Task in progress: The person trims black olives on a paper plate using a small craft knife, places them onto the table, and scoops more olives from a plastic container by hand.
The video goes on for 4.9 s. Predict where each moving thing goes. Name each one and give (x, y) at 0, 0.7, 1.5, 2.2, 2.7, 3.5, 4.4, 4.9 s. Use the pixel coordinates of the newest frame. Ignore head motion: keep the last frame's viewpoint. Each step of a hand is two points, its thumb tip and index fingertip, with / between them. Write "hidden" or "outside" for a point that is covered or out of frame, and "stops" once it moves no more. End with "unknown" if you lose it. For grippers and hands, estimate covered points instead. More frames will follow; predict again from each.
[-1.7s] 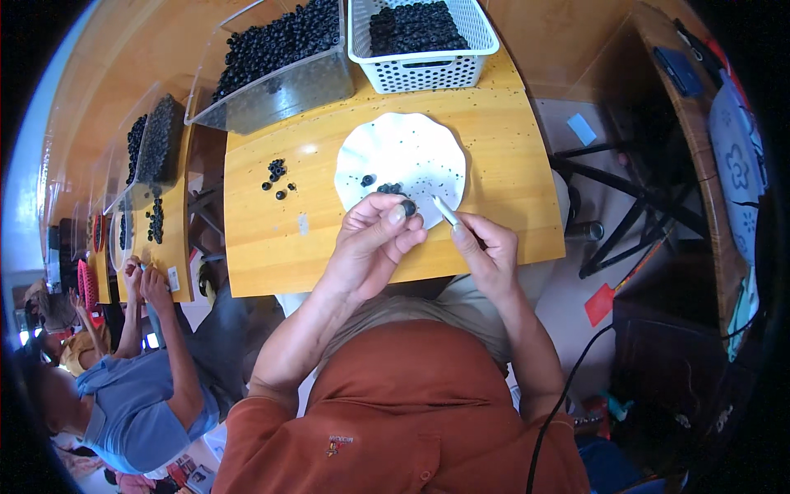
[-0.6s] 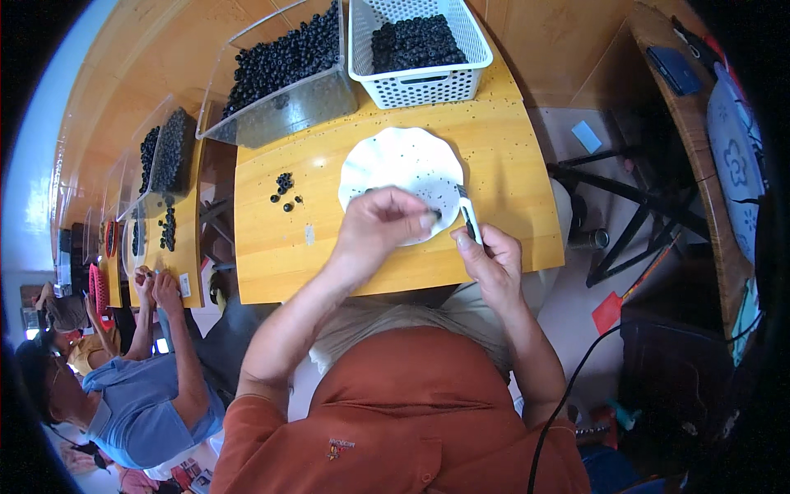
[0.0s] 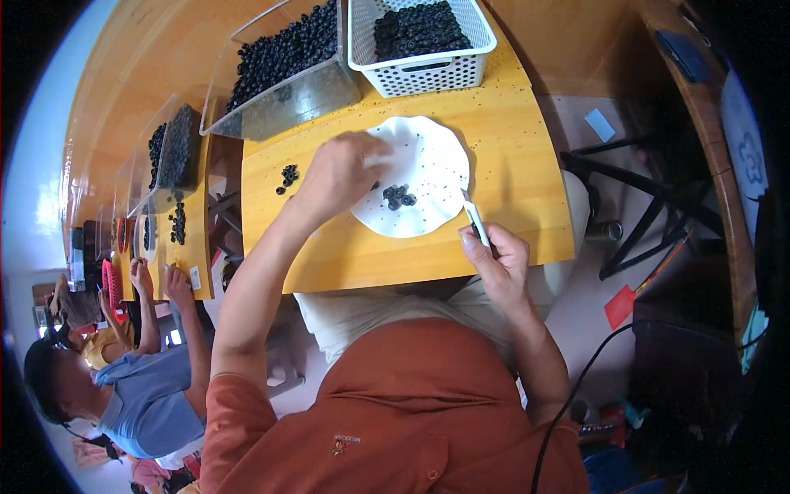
white craft knife: (475, 220) (472, 219) (471, 218) (441, 224) (433, 229) (451, 225) (465, 216) (470, 210)
black olive: (374, 185) (381, 181) (387, 185) (400, 206) (402, 218) (394, 222) (407, 112) hidden
left hand: (379, 168)/(383, 154) (376, 192)/(378, 180) (383, 194)/(381, 177) (395, 210)/(390, 199) (397, 221)/(386, 214) (388, 222)/(370, 221) (403, 119)/(392, 121) (398, 185)/(398, 175)
right hand: (468, 236)/(464, 241) (464, 236)/(462, 242) (462, 235)/(462, 241) (447, 236)/(448, 225) (442, 242)/(444, 227) (455, 236)/(453, 222) (469, 229)/(464, 220) (476, 225)/(467, 218)

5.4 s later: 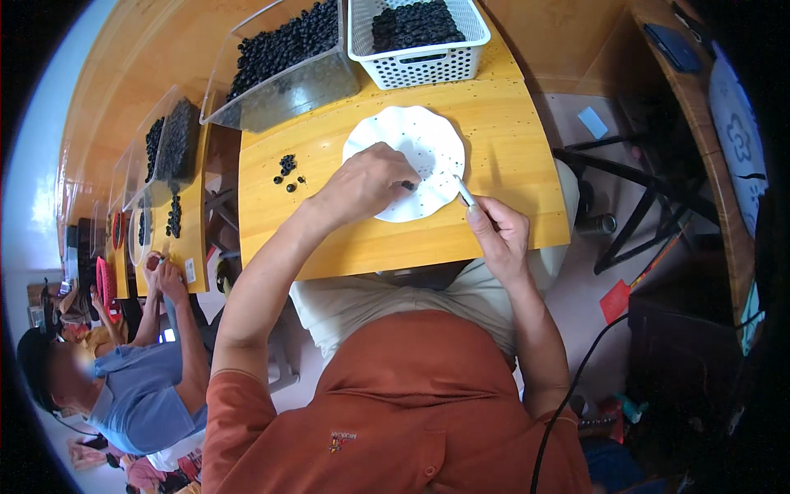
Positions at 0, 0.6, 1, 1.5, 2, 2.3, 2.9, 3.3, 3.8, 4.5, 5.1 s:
white craft knife: (467, 194) (468, 192) (468, 192) (462, 190) (445, 173) (441, 173) (456, 172) (452, 175) (446, 177) (442, 186) (448, 176)
black olive: hidden (393, 161) (395, 163) (398, 161) (401, 152) (406, 151) (415, 151) (417, 153) (420, 155) (415, 165) (408, 173)
left hand: (401, 194)/(413, 182) (391, 164)/(391, 154) (385, 168)/(388, 158) (389, 164)/(392, 156) (390, 156)/(394, 151) (393, 154)/(398, 150) (411, 160)/(408, 149) (414, 162)/(412, 151) (413, 160)/(412, 152) (403, 167)/(408, 161) (397, 174)/(405, 171)
right hand: (471, 207)/(464, 202) (473, 207)/(465, 200) (473, 207)/(464, 198) (469, 202)/(461, 197) (454, 185)/(448, 177) (450, 186)/(446, 176) (459, 182)/(456, 176) (456, 186)/(455, 179) (451, 189)/(450, 181) (444, 196)/(446, 184) (454, 191)/(452, 180)

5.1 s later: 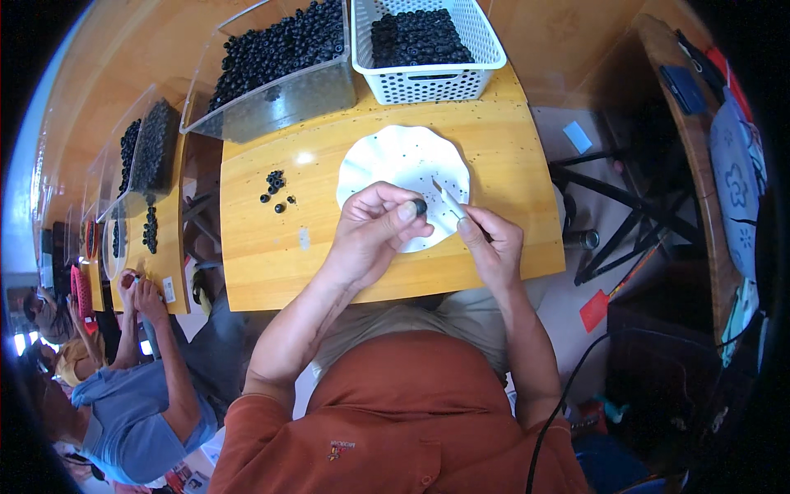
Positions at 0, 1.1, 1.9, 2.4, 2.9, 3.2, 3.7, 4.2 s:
white craft knife: (453, 205) (453, 205) (464, 199) (468, 197) (467, 195) (465, 196) (459, 201) (451, 205)
black olive: (418, 206) (413, 223) (415, 68) hidden hidden hidden hidden hidden
left hand: (407, 207)/(414, 203) (398, 223)/(409, 217) (407, 77)/(401, 67) (382, 204)/(387, 185) (396, 205)/(408, 192) (401, 199)/(402, 189) (387, 190)/(394, 183) (393, 187)/(403, 182)
right hand: (459, 222)/(455, 208) (460, 220)/(456, 210) (472, 216)/(465, 207) (476, 215)/(466, 208) (475, 215)/(465, 208) (475, 217)/(465, 209) (468, 219)/(460, 213) (460, 222)/(456, 214)

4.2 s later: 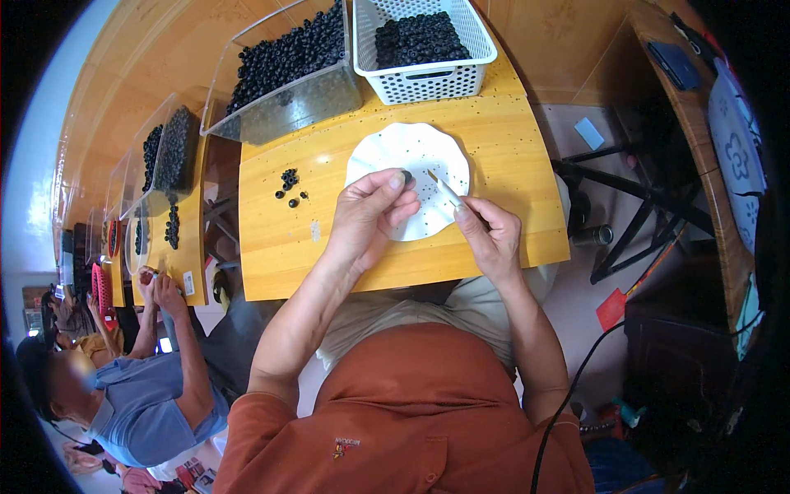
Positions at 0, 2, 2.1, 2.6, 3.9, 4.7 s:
white craft knife: (449, 194) (440, 213) (435, 216) (448, 196) (467, 186) (462, 188)
black olive: (405, 177) (413, 203) (406, 205) (400, 208) hidden hidden
left hand: (394, 178)/(404, 174) (399, 203)/(406, 202) (393, 207)/(400, 206) (385, 210)/(393, 204) (387, 205)/(394, 193) (389, 178)/(395, 176)
right hand: (458, 209)/(456, 203) (451, 223)/(447, 211) (447, 224)/(444, 213) (457, 209)/(454, 205) (473, 202)/(465, 199) (470, 205)/(464, 202)

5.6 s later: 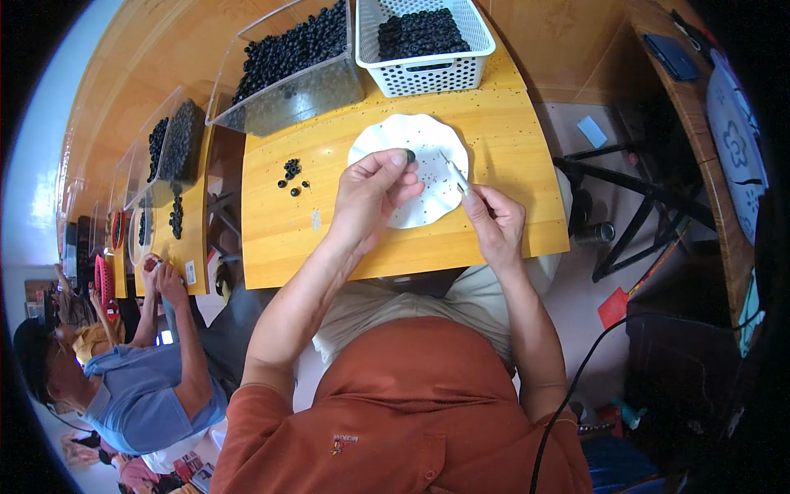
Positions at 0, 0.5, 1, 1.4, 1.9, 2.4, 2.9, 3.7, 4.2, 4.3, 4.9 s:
white craft knife: (457, 175) (457, 177) (456, 177) (452, 177) (447, 185) (442, 197) (451, 178) (458, 172) (457, 174) (459, 175) (467, 183)
black olive: (409, 156) (411, 153) (418, 157) (420, 162) (425, 167) (416, 183) (406, 189) (426, 68) (395, 113) stops
left hand: (397, 159)/(408, 156) (402, 156)/(407, 150) (410, 162)/(410, 155) (414, 170)/(412, 160) (414, 170)/(418, 165) (403, 187)/(410, 186) (392, 188)/(400, 188) (421, 89)/(415, 93) (397, 204)/(405, 191) (398, 199)/(408, 187) (396, 192)/(397, 182)

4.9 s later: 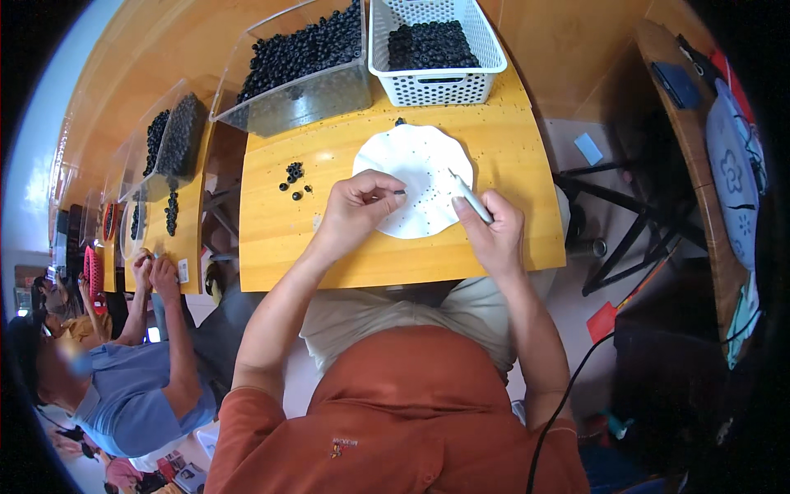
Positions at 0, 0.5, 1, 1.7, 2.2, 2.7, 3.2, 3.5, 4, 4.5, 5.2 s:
white craft knife: (470, 196) (387, 131) (386, 118) (422, 39) (442, 169) (437, 207) (425, 190) (407, 208) (399, 214) (399, 221) (448, 187)
black olive: (399, 193) (402, 215) (395, 215) (385, 212) (363, 199) (359, 193) (357, 190) (357, 191) (359, 194) (360, 204) (373, 212)
left hand: (399, 202)/(400, 192) (411, 224)/(410, 215) (409, 226)/(407, 217) (399, 227)/(396, 214) (374, 211)/(373, 202) (362, 203)/(362, 195) (358, 199)/(360, 191) (355, 198)/(359, 193) (356, 203)/(359, 196) (357, 210)/(360, 204) (370, 220)/(373, 210)
right hand: (459, 204)/(468, 211) (406, 131)/(400, 120) (403, 127)/(412, 124) (425, 51)/(436, 35) (433, 178)/(439, 162) (437, 218)/(444, 202) (431, 202)/(438, 188) (417, 220)/(424, 200) (409, 225)/(415, 203) (411, 230)/(415, 209) (454, 201)/(461, 186)

